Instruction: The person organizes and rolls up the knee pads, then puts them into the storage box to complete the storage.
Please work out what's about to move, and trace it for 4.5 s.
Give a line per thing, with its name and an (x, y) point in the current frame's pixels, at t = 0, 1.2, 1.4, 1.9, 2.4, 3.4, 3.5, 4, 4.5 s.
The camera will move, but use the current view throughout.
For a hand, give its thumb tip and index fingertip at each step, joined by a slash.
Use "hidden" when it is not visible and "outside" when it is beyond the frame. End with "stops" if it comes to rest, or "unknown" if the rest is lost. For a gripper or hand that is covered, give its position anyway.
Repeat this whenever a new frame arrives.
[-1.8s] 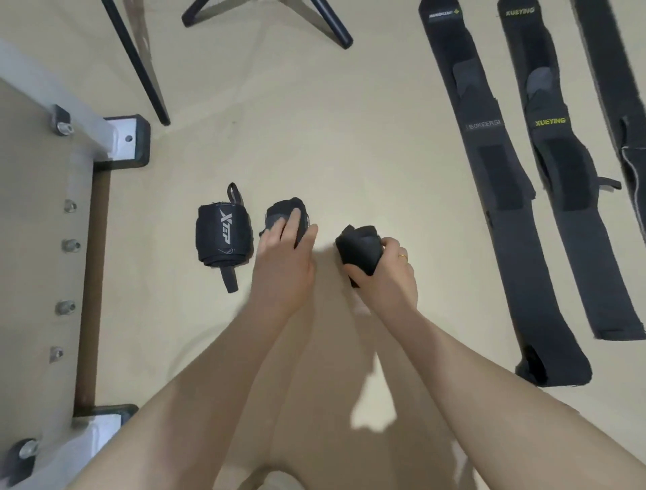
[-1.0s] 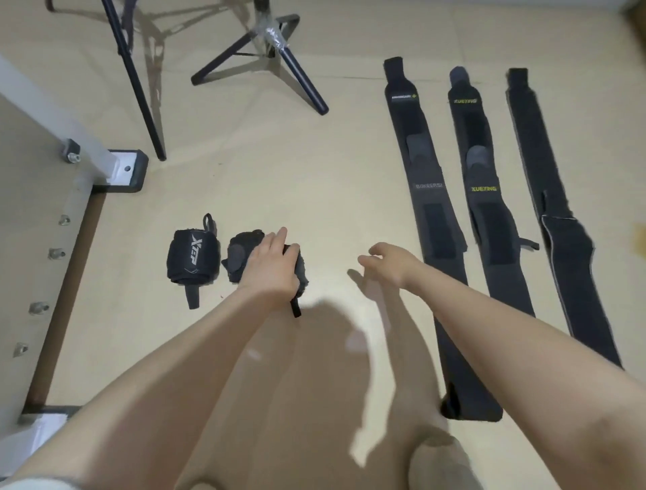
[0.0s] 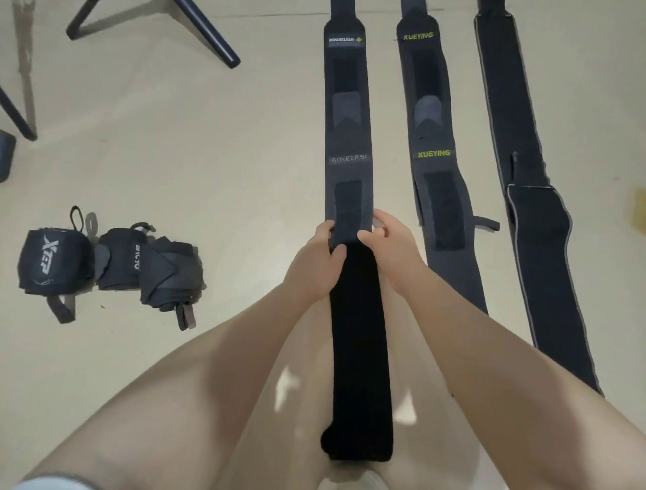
black Bokeersi wrap pair with gray stripes: (354, 237) (309, 256) (302, 228) (296, 203) (303, 249) (281, 231) (281, 231) (285, 239) (283, 234)
left hand: (341, 242)/(337, 220) (299, 259)/(287, 171) (297, 259)/(281, 175) (295, 259)/(279, 175) (292, 251)/(273, 183) (289, 358)/(295, 361) (295, 385)/(298, 380) (298, 412)/(303, 407) (308, 411)/(305, 405)
right hand: (361, 232)/(357, 223) (312, 150)/(318, 138) (289, 135)/(302, 136) (295, 78)/(289, 83) (305, 272)/(308, 242) (310, 389)/(309, 375) (315, 407)/(320, 402) (342, 459)/(335, 440) (331, 424)/(324, 413)

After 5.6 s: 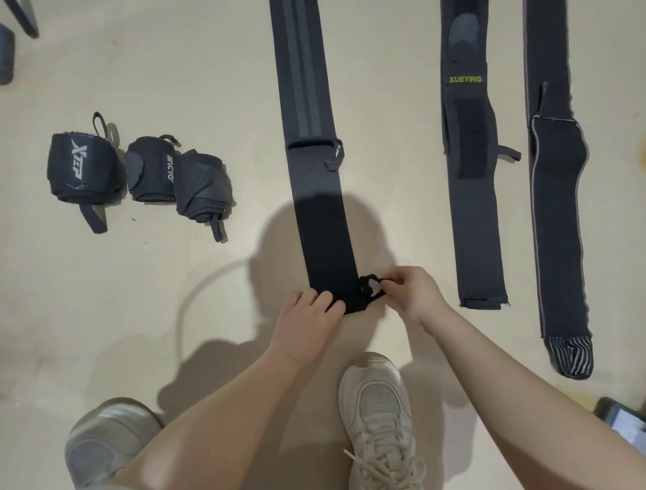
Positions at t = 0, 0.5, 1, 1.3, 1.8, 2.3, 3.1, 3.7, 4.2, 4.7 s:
black Bokeersi wrap pair with gray stripes: (313, 162) (314, 161) (313, 160) (314, 159) (313, 157) (313, 147) (313, 138) (313, 137) (309, 162) (309, 160)
left hand: (306, 339)/(329, 319) (319, 315)/(328, 310) (320, 320)/(325, 304) (322, 333)/(324, 320) (315, 342)/(322, 319) (323, 282)/(317, 276) (321, 254)/(320, 242) (315, 243)/(316, 233) (314, 287)/(314, 274) (300, 268)/(299, 262)
right hand: (387, 282)/(383, 293) (345, 289)/(338, 285) (347, 301)/(343, 303) (351, 308)/(353, 317) (343, 295)/(334, 290) (333, 277)/(330, 272) (339, 247)/(341, 240) (350, 270)/(344, 254) (329, 281)/(324, 273) (351, 283)/(344, 280)

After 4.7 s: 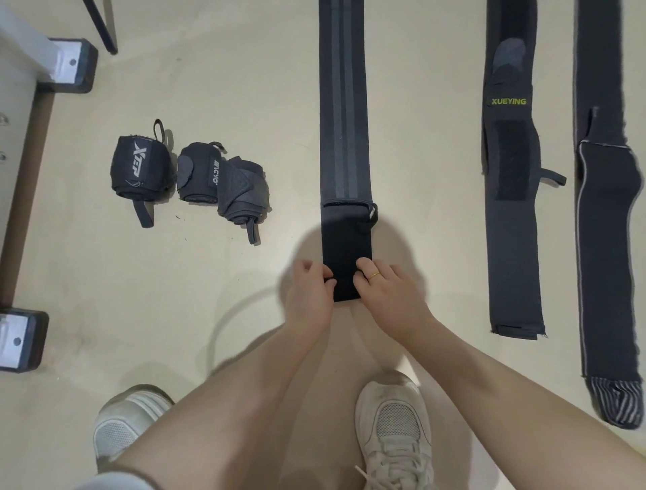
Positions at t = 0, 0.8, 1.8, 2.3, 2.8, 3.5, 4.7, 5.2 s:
black Bokeersi wrap pair with gray stripes: (345, 172) (345, 157) (348, 173) (349, 168) (350, 161) (348, 149) (360, 160) (350, 247)
left hand: (327, 276)/(326, 270) (322, 233)/(326, 234) (332, 268)/(327, 257) (333, 269)/(332, 268) (349, 260)/(344, 243) (348, 221)/(345, 214) (345, 217)/(324, 209) (288, 273)/(278, 268)
right hand: (377, 296)/(370, 292) (372, 279)/(363, 252) (363, 280)/(362, 274) (363, 305)/(357, 277) (356, 256)/(358, 238) (362, 219)/(367, 223) (353, 255)/(360, 224) (285, 290)/(288, 275)

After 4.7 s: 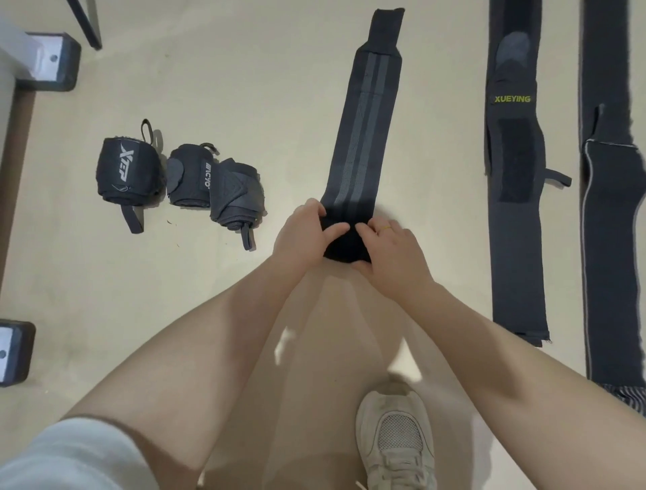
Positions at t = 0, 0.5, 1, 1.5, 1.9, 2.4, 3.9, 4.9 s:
black Bokeersi wrap pair with gray stripes: (358, 162) (349, 252) (339, 249) (345, 251) (293, 262) (323, 290) (345, 256) (349, 219)
left hand: (343, 221)/(322, 212) (285, 280)/(275, 275) (256, 263)/(247, 255) (259, 264)/(237, 268) (266, 264)/(244, 256) (267, 262)/(242, 250) (267, 268)/(269, 251) (346, 261)/(345, 268)
right hand: (352, 260)/(359, 228) (283, 298)/(285, 282) (273, 252)/(278, 220) (273, 261)/(283, 244) (295, 277)/(304, 262) (310, 278)/(326, 275) (286, 247)/(303, 236) (346, 289)/(350, 250)

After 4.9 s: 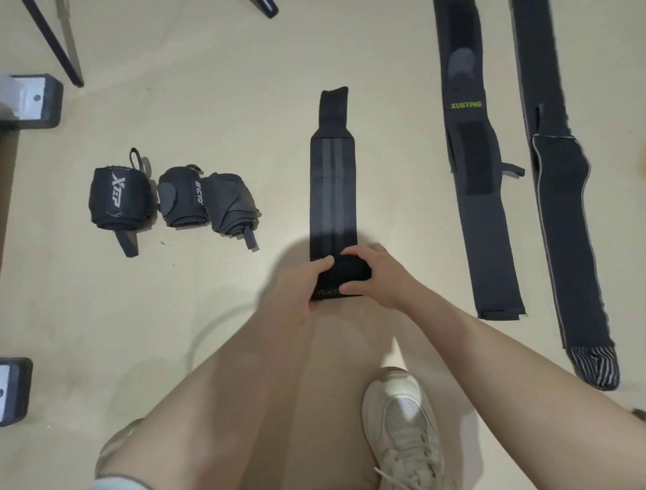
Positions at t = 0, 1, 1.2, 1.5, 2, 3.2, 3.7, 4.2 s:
black Bokeersi wrap pair with gray stripes: (335, 222) (225, 19) outside (183, 36) (187, 73) outside outside outside
left hand: (336, 261)/(337, 268) outside outside outside (134, 23)/(187, 59) outside outside unknown
right hand: (339, 286)/(338, 251) outside outside outside/(222, 13) outside outside outside outside

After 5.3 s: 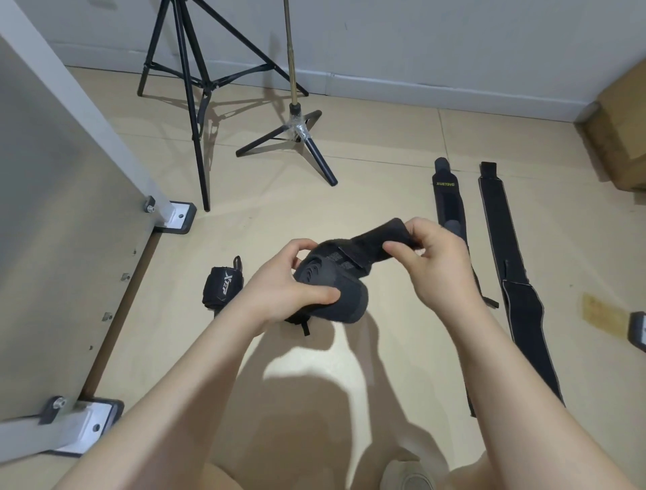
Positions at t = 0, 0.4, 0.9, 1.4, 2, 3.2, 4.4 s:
rolled dark gray wrap: hidden hidden hidden (293, 309) (293, 309) (282, 290) (315, 290)
black Bokeersi wrap pair with gray stripes: (338, 278) (328, 274) (328, 272) (335, 247) (321, 282) (309, 301) (334, 295)
left hand: (342, 290)/(328, 243) (328, 257)/(324, 250) (339, 261)/(338, 257) (333, 256)/(324, 235) (312, 300)/(328, 251) (278, 311)/(289, 298) (420, 298)/(431, 287)
right hand: (386, 241)/(391, 246) (348, 277)/(350, 283) (338, 280)/(341, 282) (336, 264)/(348, 221) (337, 271)/(335, 244) (312, 305)/(312, 289) (449, 292)/(452, 277)

